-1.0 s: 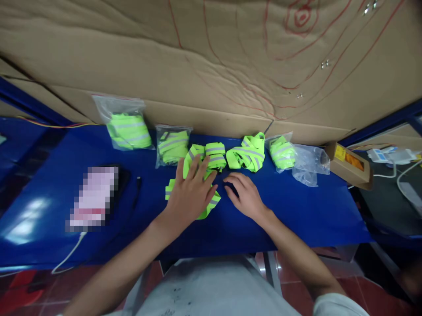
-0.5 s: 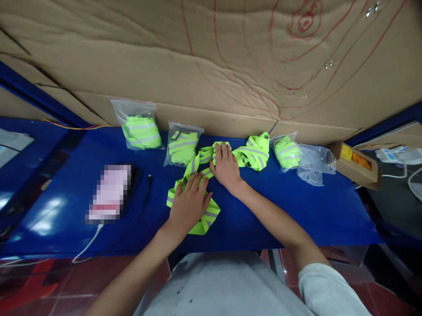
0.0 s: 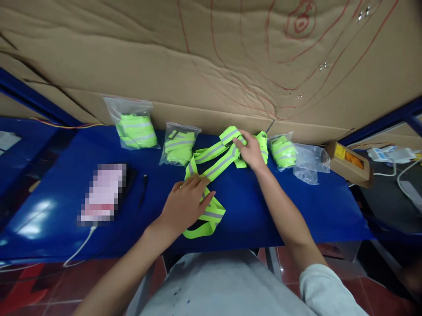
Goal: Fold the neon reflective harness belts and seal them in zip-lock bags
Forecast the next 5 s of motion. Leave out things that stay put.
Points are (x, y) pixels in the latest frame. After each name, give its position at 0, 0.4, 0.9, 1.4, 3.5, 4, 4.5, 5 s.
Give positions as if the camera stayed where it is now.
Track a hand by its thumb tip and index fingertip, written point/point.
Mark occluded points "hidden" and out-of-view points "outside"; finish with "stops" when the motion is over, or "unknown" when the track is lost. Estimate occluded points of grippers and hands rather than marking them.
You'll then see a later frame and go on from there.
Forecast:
neon reflective harness belt: (208, 178) (231, 181) (229, 169) (228, 168) (222, 170) (224, 180) (236, 169) (235, 167)
left hand: (211, 191)/(210, 183) (235, 155)/(252, 137) (226, 126)/(225, 124) (208, 132)/(210, 110) unknown
right hand: (231, 138)/(231, 131) (243, 145)/(233, 142) (259, 124)/(250, 117) (249, 136)/(246, 129) outside outside (340, 163)/(350, 133) (252, 138)/(236, 109)

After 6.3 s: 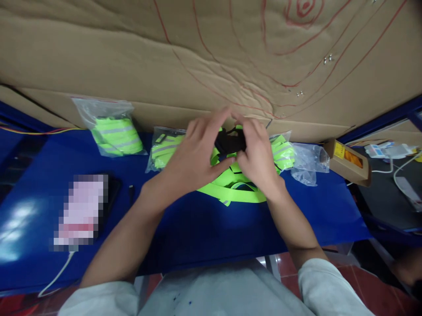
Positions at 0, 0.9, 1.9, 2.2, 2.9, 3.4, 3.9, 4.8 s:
neon reflective harness belt: (232, 171) (227, 163) (234, 160) (228, 169) (248, 177) (238, 172) (240, 168) (235, 167)
left hand: (231, 156)/(231, 109) (230, 165)/(234, 156) (244, 164)/(243, 125) (233, 159)/(231, 139) (244, 182)/(271, 173) (232, 169)/(243, 157) (233, 166)/(249, 144) (232, 180)/(244, 168)
right hand: (243, 149)/(229, 118) (268, 169)/(240, 105) (238, 143)/(236, 143) (226, 176)/(219, 149) (260, 153)/(248, 144) (259, 180)/(248, 117) (236, 155)/(235, 130) (257, 174)/(246, 113)

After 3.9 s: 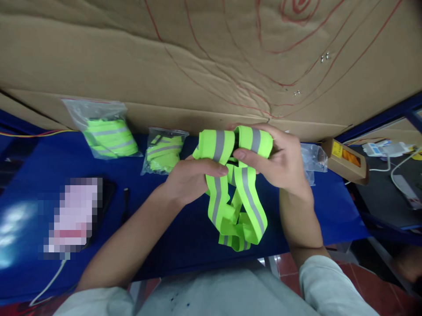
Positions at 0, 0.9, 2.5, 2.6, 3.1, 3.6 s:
neon reflective harness belt: (235, 171) (231, 170) (223, 160) (225, 158) (243, 154) (219, 159)
left hand: (228, 169)/(244, 146) (227, 184)/(240, 171) (231, 158)/(232, 144) (233, 163)/(232, 137) (248, 179)/(260, 168) (227, 145)/(230, 138)
right hand: (231, 158)/(230, 132) (252, 178)/(240, 115) (255, 184)/(239, 124) (252, 170)/(241, 116) (258, 145)/(257, 111) (239, 166)/(217, 137)

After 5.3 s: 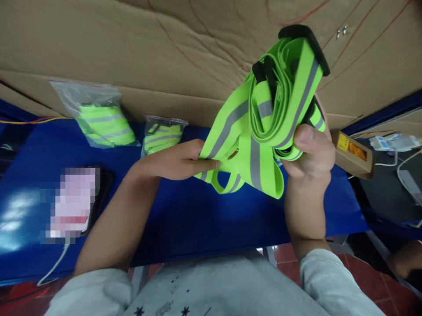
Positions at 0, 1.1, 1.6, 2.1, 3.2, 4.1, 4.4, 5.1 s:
neon reflective harness belt: (270, 114) (236, 132) (232, 144) (210, 132) (236, 139) (256, 170) (255, 171) (344, 156)
left hand: (225, 162)/(228, 160) (235, 172)/(238, 140) unknown
right hand: (295, 128)/(270, 65) (229, 159)/(244, 99) (229, 156)/(221, 110) (225, 146)/(199, 125) (226, 152)/(231, 121) (252, 172)/(256, 158) (251, 173)/(255, 159) (341, 152)/(354, 147)

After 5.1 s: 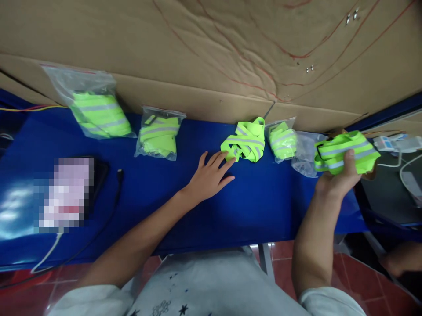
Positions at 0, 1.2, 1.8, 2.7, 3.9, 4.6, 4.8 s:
neon reflective harness belt: (346, 154) (311, 180) (258, 155) (235, 179) (226, 184) (221, 184) (217, 192)
clear zip-lock bag: (309, 147) (221, 186) (212, 177) (195, 182) (195, 186) (193, 187) (192, 189)
clear zip-lock bag: (304, 166) (287, 194) (293, 188) stops
left hand: (232, 175)/(235, 160) (223, 209)/(217, 191) (231, 192)/(230, 156) (233, 199)/(226, 163) (228, 196)/(224, 157) (224, 197)/(232, 167) (222, 202)/(232, 163)
right hand: (344, 150)/(358, 144) (312, 178)/(318, 172) (258, 148)/(256, 141) (228, 179)/(234, 165) (225, 188)/(228, 174) (220, 189)/(226, 180) (214, 200)/(218, 192)

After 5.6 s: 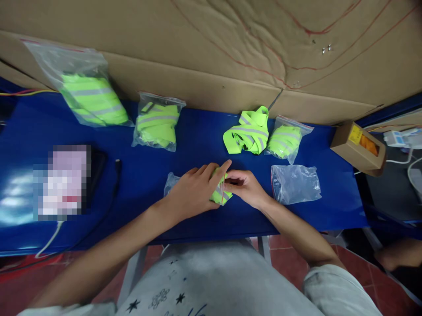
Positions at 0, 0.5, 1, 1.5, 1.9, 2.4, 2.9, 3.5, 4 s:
neon reflective harness belt: (218, 189) (204, 178) (199, 194) (194, 188) (196, 187) (200, 185) (202, 186) (199, 192) (197, 193)
clear zip-lock bag: (196, 188) (199, 175) (200, 194) (196, 186) (198, 184) (201, 183) (203, 183) (200, 187) (199, 188)
left hand: (216, 194)/(229, 164) (218, 176)/(221, 146) (223, 189)/(226, 173) (207, 156)/(217, 163) (211, 153)/(216, 161) (211, 153)/(215, 152) (211, 152)/(216, 153) (217, 165)/(216, 167) (218, 164)/(215, 167)
right hand: (217, 189)/(219, 183) (227, 189)/(215, 180) (227, 194)/(221, 191) (230, 184)/(224, 183) (230, 182)/(238, 185) (232, 171)/(230, 170) (229, 171)/(235, 176) (228, 175)/(231, 178) (227, 179)/(227, 178)

